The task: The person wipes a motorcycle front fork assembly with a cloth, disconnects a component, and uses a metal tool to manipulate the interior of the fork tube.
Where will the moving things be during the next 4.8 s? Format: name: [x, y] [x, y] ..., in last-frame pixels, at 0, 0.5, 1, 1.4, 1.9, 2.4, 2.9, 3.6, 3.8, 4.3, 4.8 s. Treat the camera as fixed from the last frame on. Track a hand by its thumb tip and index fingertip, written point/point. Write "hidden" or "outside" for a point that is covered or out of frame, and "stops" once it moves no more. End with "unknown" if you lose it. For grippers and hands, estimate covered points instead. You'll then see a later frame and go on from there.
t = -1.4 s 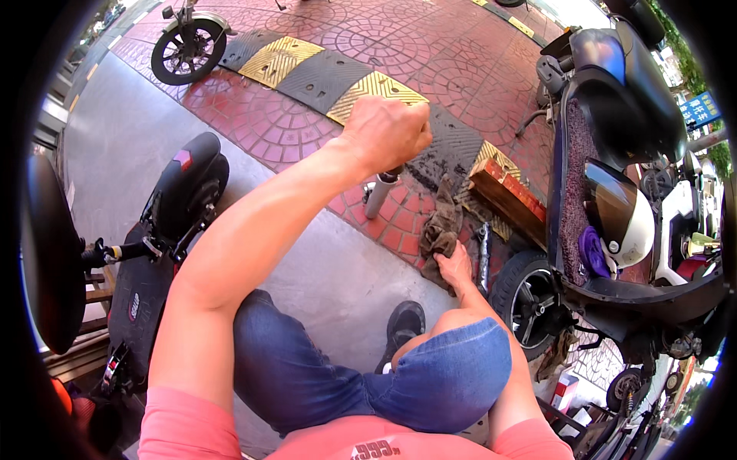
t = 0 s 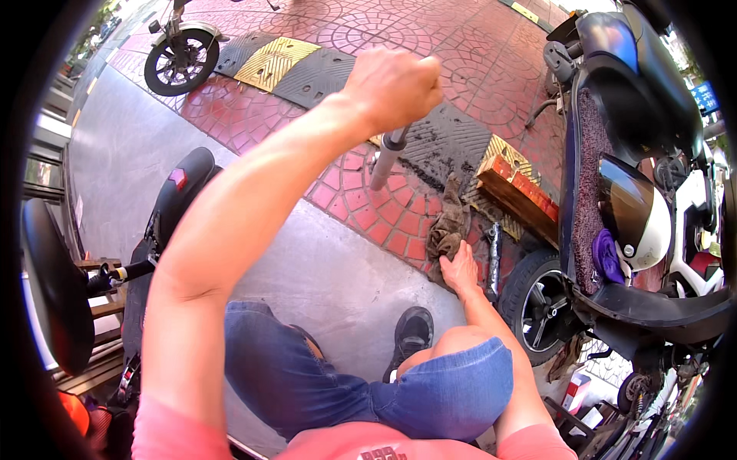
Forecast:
silver motorcycle fork leg: [393, 144] [410, 86] [398, 131] [390, 164] [337, 204] [330, 236] [248, 249] [224, 308] [224, 302] [219, 291] [226, 295]
dirty brown cloth: [448, 228] [448, 228] [448, 228] [448, 228] [448, 228] [447, 223] [408, 247] [382, 170] [402, 121] [514, 88] [481, 199]
left hand: [439, 79]/[424, 76] [470, 27]/[444, 25] unknown
right hand: [446, 258]/[467, 240] [442, 254]/[462, 237] [440, 254]/[457, 240] [441, 257]/[457, 244] [441, 252]/[456, 238] [443, 252]/[461, 233] [407, 273]/[410, 251] [354, 184]/[354, 166] [408, 87]/[422, 79] [518, 68]/[531, 70] [533, 202]/[538, 190]

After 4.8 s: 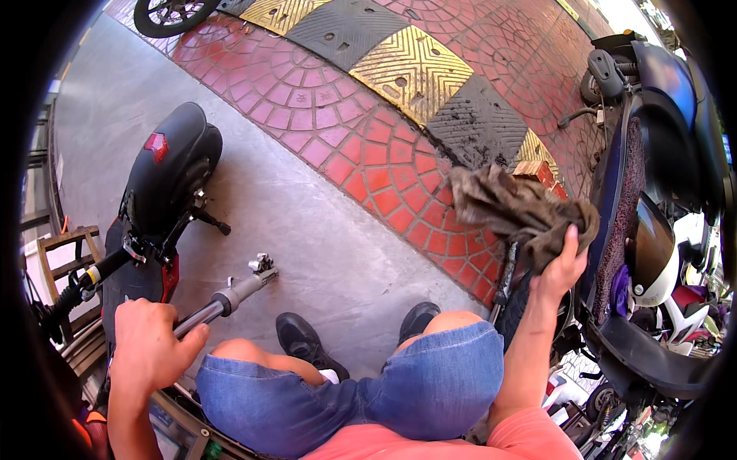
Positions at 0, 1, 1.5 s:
dirty brown cloth: [524, 210] outside [553, 316]
left hand: [196, 332]/[167, 338] [198, 343]/[171, 352] [220, 346]/[196, 347]
right hand: [574, 227]/[579, 212] [611, 33]/[605, 27] [586, 316]/[588, 306]

